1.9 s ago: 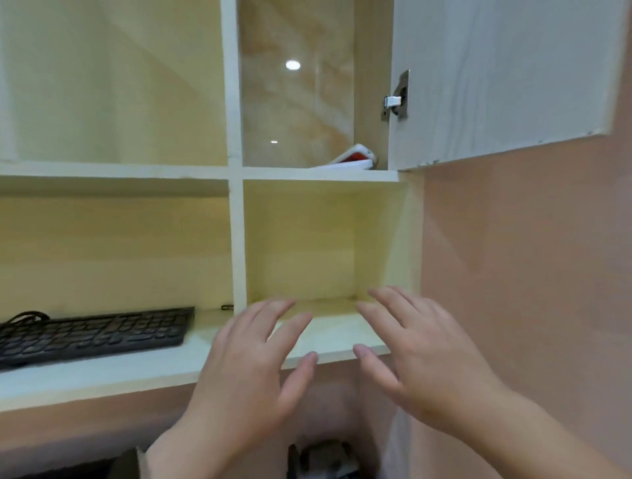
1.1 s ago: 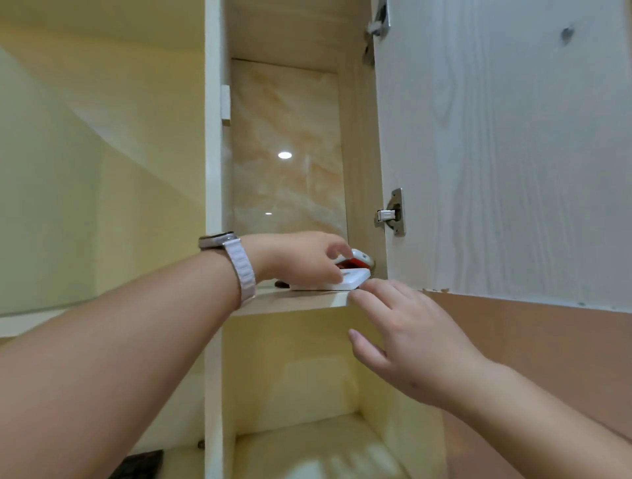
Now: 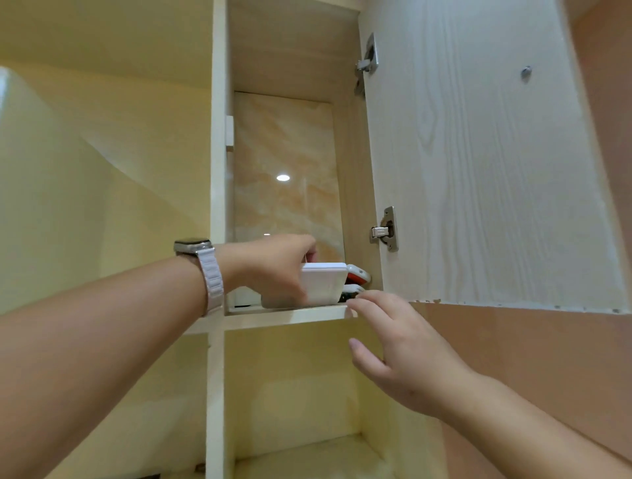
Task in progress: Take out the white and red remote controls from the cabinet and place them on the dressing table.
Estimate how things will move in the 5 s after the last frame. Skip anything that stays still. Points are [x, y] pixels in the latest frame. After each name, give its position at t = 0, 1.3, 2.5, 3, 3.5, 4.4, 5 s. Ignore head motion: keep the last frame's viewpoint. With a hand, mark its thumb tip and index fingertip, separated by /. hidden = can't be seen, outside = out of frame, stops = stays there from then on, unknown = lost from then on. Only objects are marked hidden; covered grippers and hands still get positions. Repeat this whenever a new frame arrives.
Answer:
white rectangular power bank: [308, 284] [290, 254] outside outside outside hidden hidden
red and white remote control: [355, 276] [316, 270] outside outside hidden hidden hidden
left hand: [304, 297]/[310, 268] [273, 266]/[271, 259] outside outside outside unknown
right hand: [351, 341]/[347, 308] [342, 261]/[334, 262] outside outside unknown

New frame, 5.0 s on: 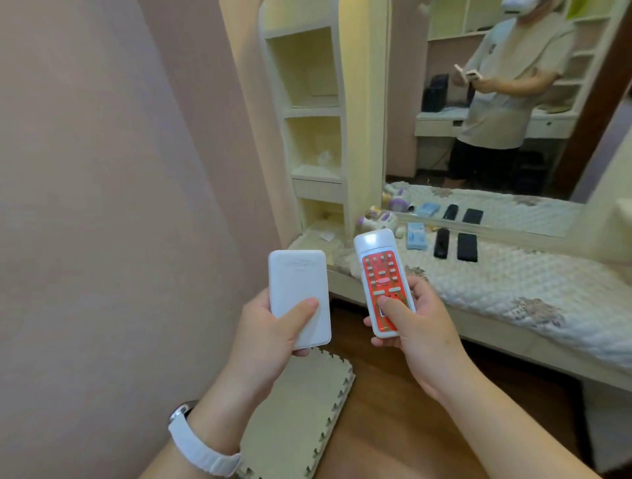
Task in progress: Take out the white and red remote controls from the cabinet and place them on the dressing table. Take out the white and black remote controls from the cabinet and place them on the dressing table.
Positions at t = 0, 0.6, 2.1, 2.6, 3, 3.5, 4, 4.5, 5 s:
white rectangular power bank: [299, 295] [363, 227] [493, 234] [498, 241] [497, 248] [497, 250] [497, 250] [497, 250] hidden
red and white remote control: [384, 282] [438, 246] [540, 265] [531, 270] [528, 272] [530, 261] [531, 259] [531, 259] hidden
left hand: [312, 301]/[309, 290] [368, 226]/[369, 220] [498, 233]/[491, 229] [499, 245]/[504, 237] [501, 248]/[494, 244] [505, 235]/[494, 228] [500, 250]/[485, 246] [435, 276]/[416, 267] [280, 417]/[255, 403]
right hand: [379, 294]/[383, 280] [417, 237]/[422, 231] [544, 247]/[549, 248] [531, 254]/[536, 254] [529, 256]/[532, 259] [536, 251]/[534, 254] [525, 245]/[509, 244] [451, 271]/[434, 262] [303, 378]/[282, 357]

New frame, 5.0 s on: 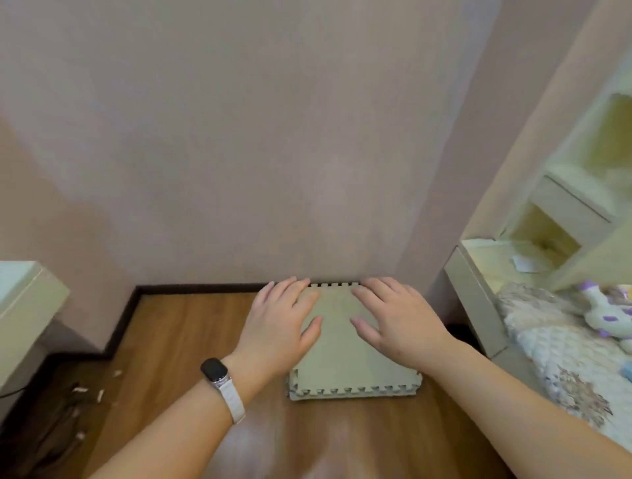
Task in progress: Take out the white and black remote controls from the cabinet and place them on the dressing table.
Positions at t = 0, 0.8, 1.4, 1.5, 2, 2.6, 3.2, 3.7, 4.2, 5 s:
left hand: [316, 321]/[313, 296] [176, 247]/[160, 229] outside outside outside outside outside outside outside outside
right hand: [353, 319]/[357, 292] [212, 228]/[203, 215] [13, 236]/outside outside outside outside outside outside outside outside

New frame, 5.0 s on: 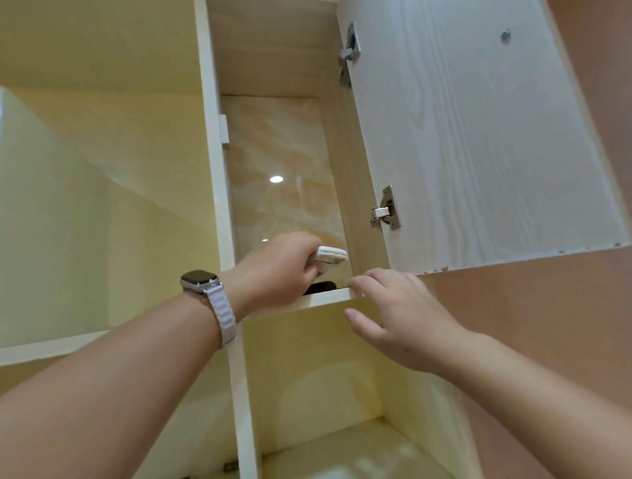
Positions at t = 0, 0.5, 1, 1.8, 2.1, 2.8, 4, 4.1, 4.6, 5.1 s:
white remote with open battery compartment: [327, 257] [255, 181] [242, 251] [313, 467] outside outside hidden hidden hidden hidden
black remote with colored buttons: [319, 287] [291, 292] [306, 289] [388, 385] [402, 475] hidden hidden hidden hidden hidden
left hand: [322, 259]/[308, 267] [265, 189]/[248, 194] [261, 225]/[230, 237] [327, 418]/[305, 413] outside outside unknown
right hand: [347, 310]/[347, 289] [292, 293]/[299, 278] [306, 291]/[321, 283] [416, 427]/[408, 418] outside unknown

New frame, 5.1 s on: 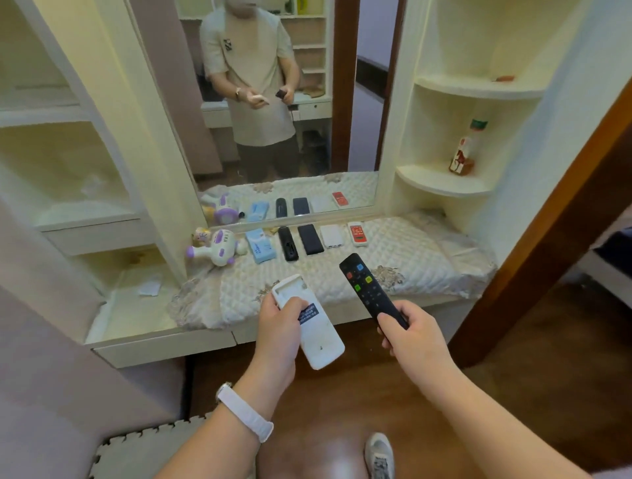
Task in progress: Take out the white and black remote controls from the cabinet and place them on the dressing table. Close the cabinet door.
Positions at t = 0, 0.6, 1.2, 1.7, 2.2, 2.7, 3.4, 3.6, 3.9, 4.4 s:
white remote with open battery compartment: [309, 321] [349, 250] [330, 260] [334, 264] [332, 261] [337, 245] [337, 245] hidden hidden hidden
black remote with colored buttons: [373, 293] [402, 221] [371, 234] [344, 236] [350, 242] [358, 230] [358, 230] hidden hidden hidden
left hand: [301, 301]/[297, 290] [345, 237]/[342, 233] [329, 249]/[327, 248] [330, 256]/[328, 254] [333, 257]/[327, 254] [337, 246]/[327, 245] [310, 271]/[289, 267] [291, 317]/[265, 312] outside unknown
right hand: [380, 316]/[377, 321] [394, 241]/[394, 248] [374, 255]/[376, 258] [351, 255]/[352, 256] [359, 259]/[361, 262] [355, 240]/[352, 241] [319, 260]/[302, 257] [299, 296]/[272, 292] [235, 443]/[182, 438] unknown

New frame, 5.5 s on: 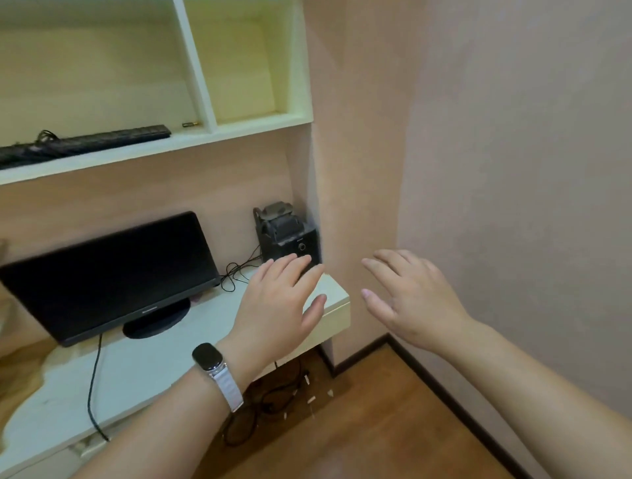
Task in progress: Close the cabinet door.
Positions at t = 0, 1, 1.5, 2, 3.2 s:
left hand: [319, 296]/[317, 269] [265, 152]/[264, 136] [281, 75]/[275, 60] [251, 32]/[246, 5] [219, 36]/[222, 17]
right hand: [366, 291]/[371, 267] [301, 138]/[310, 128] [319, 60]/[321, 45] outside [243, 10]/outside

